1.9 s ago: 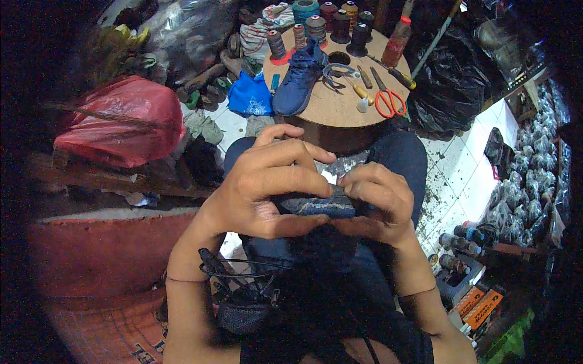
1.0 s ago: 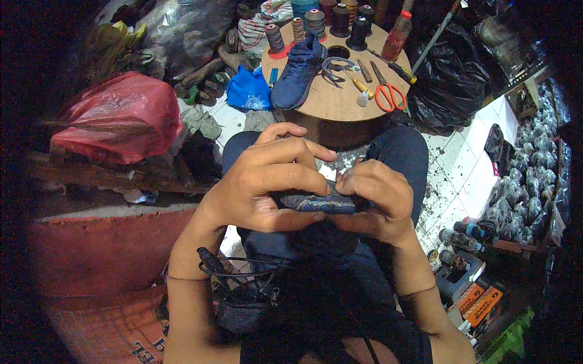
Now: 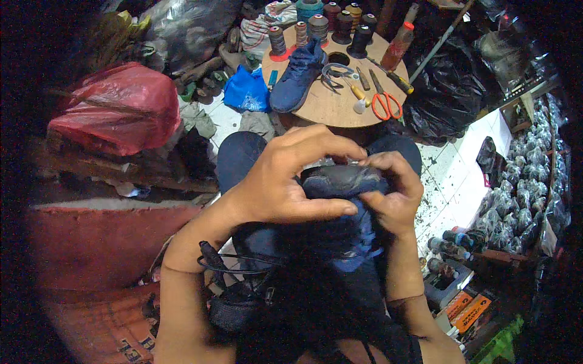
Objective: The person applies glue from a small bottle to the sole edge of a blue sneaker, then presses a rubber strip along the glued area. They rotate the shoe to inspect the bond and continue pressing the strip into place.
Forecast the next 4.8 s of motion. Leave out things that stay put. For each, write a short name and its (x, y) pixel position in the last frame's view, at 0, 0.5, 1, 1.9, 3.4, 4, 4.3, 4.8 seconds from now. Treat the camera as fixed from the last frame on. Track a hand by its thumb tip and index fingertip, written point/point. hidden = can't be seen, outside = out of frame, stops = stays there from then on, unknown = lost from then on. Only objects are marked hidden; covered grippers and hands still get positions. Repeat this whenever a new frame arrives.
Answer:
blue sneaker: (344, 218) (363, 208) (361, 198) (362, 166) (276, 120) (293, 138) (288, 136) (269, 125)
left hand: (345, 207)/(354, 158) (357, 192)/(347, 152) (347, 169)/(333, 149) (324, 155)/(345, 165) (240, 136)/(267, 122) (259, 155)/(294, 149) (254, 151)/(285, 137) (233, 140)/(258, 123)
right hand: (355, 194)/(369, 163) (395, 167)/(393, 139) (400, 148)/(394, 130) (398, 129)/(383, 121) (341, 166)/(344, 156) (311, 183)/(316, 156) (351, 124)/(356, 118) (334, 80)/(335, 78)

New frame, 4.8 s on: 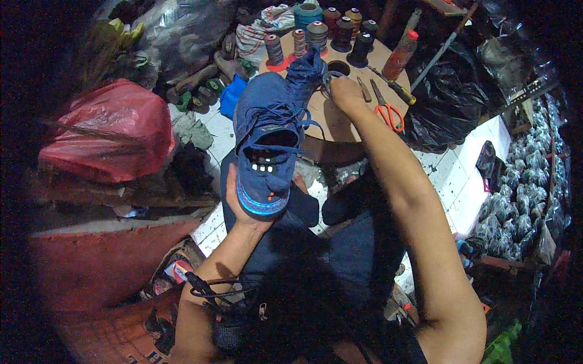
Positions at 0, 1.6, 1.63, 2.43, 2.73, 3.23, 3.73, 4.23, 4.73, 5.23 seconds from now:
blue sneaker: (267, 146) (272, 130) (275, 129) (286, 132) (288, 132) (286, 134) (291, 138) (297, 137) (289, 132) (287, 134)
grey rubber heel strip: (328, 84) (377, 173) (378, 170) (377, 208) (349, 188) (345, 178) (356, 190) (350, 190) (335, 188) (342, 183)
left hand: (230, 163)/(256, 144) (228, 153)/(271, 131) (229, 153)/(270, 131) (256, 158)/(277, 135) (274, 167)/(281, 148) (258, 150)/(287, 138) (263, 154)/(293, 141) (279, 166)/(293, 154) (294, 175)/(286, 148) (312, 187)/(290, 149)
right hand: (333, 91)/(335, 89) (397, 198)/(396, 187) (401, 194)/(399, 186) (387, 192)/(377, 197) (349, 185)/(347, 167) (384, 174)/(370, 154) (368, 188)/(369, 167) (345, 207)/(339, 184) (333, 198)/(355, 173) (338, 197)/(367, 176)

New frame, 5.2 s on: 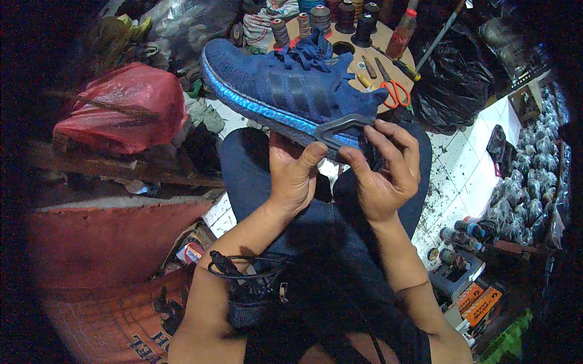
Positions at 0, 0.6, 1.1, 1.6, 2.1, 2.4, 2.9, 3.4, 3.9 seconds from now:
blue sneaker: (291, 96) (293, 95) (307, 103) (292, 99) (280, 101) (277, 108) (273, 109) (283, 110) (277, 110)
grey rubber heel strip: (344, 135) (344, 135) (332, 142) (309, 149) (296, 151) (288, 153) (269, 163) (262, 177) (260, 179)
left hand: (316, 142)/(296, 112) (306, 139)/(300, 119) (275, 125)/(314, 111) (256, 127)/(301, 110) (268, 108)/(315, 100) (273, 103)/(320, 96) (279, 113)/(317, 111) (273, 135)/(314, 129) (269, 148)/(311, 138)
right hand: (342, 152)/(369, 129) (342, 151)/(367, 132) (322, 164)/(391, 103) (282, 171)/(345, 111) (266, 187)/(332, 128) (263, 196)/(319, 152) (247, 213)/(280, 189) (241, 221)/(271, 213) (244, 228)/(269, 219)

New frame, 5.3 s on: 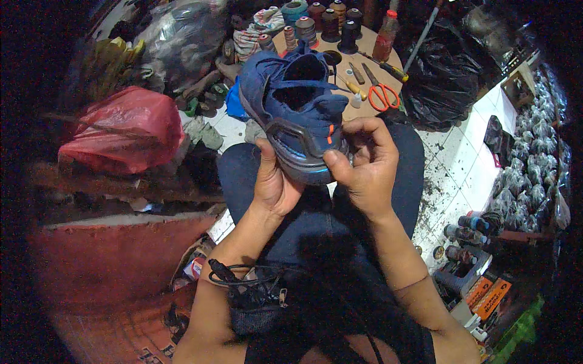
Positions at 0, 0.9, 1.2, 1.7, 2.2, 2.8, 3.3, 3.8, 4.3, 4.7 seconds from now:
blue sneaker: (293, 111) (276, 102) (272, 97) (280, 97) (281, 102) (283, 106) (286, 108) (291, 111) (290, 114) (292, 115)
grey rubber heel strip: (305, 147) (324, 139) (324, 141) (331, 143) (326, 142) (313, 131) (300, 140) (297, 145) (297, 152) (293, 147)
left hand: (254, 140)/(298, 118) (310, 144)/(274, 114) (316, 143)/(272, 112) (323, 150)/(281, 113) (309, 142)/(284, 117) (271, 123)/(290, 113) (252, 127)/(285, 108) (249, 127)/(288, 108) (249, 132)/(290, 113) (260, 136)/(303, 120)
right hand: (323, 157)/(345, 126) (346, 142)/(354, 120) (343, 140)/(344, 124) (328, 142)/(347, 116) (323, 143)/(344, 119) (337, 145)/(337, 111) (321, 153)/(333, 117) (300, 191)/(330, 133) (288, 195)/(326, 141) (277, 200)/(288, 151)

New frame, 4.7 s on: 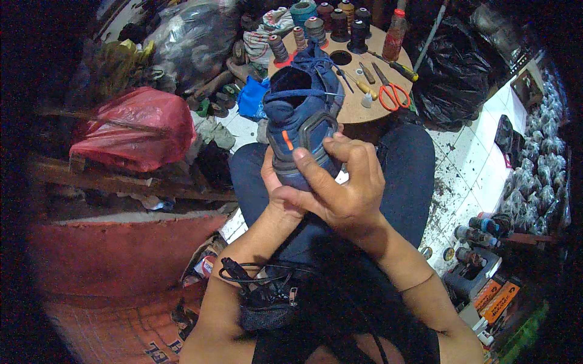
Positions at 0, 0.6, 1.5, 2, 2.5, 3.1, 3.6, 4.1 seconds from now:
grey rubber heel strip: (302, 146) (283, 165) (277, 171) (284, 168) (303, 147) (318, 154) (316, 159) (314, 174)
right hand: (287, 198)/(298, 149) (280, 206)/(262, 193) (276, 206)/(255, 196) (275, 212)/(265, 198) (309, 204)/(320, 155) (333, 210)/(336, 173) (324, 214)/(332, 184) (321, 219)/(332, 205)

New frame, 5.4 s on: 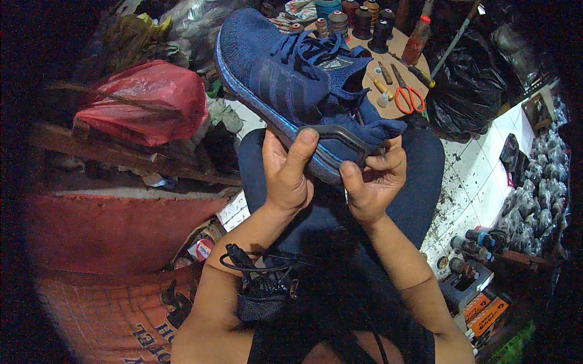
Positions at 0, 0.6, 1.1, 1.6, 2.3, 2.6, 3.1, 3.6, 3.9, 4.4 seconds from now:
blue sneaker: (305, 91) (311, 91) (318, 93) (312, 95) (292, 97) (300, 99) (360, 111) (365, 129) (363, 133) (369, 135)
grey rubber heel strip: (337, 147) (348, 143) (344, 131) (341, 125) (395, 147) (366, 149) hidden hidden hidden hidden
left hand: (304, 128)/(301, 111) (340, 138)/(314, 108) (320, 124)/(322, 102) (314, 129)/(308, 106) (301, 129)/(287, 102) (295, 123)/(308, 105) (325, 138)/(305, 135) (384, 114)/(373, 116) (364, 90)/(356, 121) (361, 96)/(353, 126)
right hand: (339, 166)/(372, 164) (356, 155)/(382, 151) (358, 152)/(388, 115) (353, 138)/(377, 114) (421, 143)/(412, 122) (345, 148)/(362, 111) (354, 144)/(402, 102) (364, 145)/(392, 104) (375, 144)/(385, 106) (374, 155)/(392, 108)

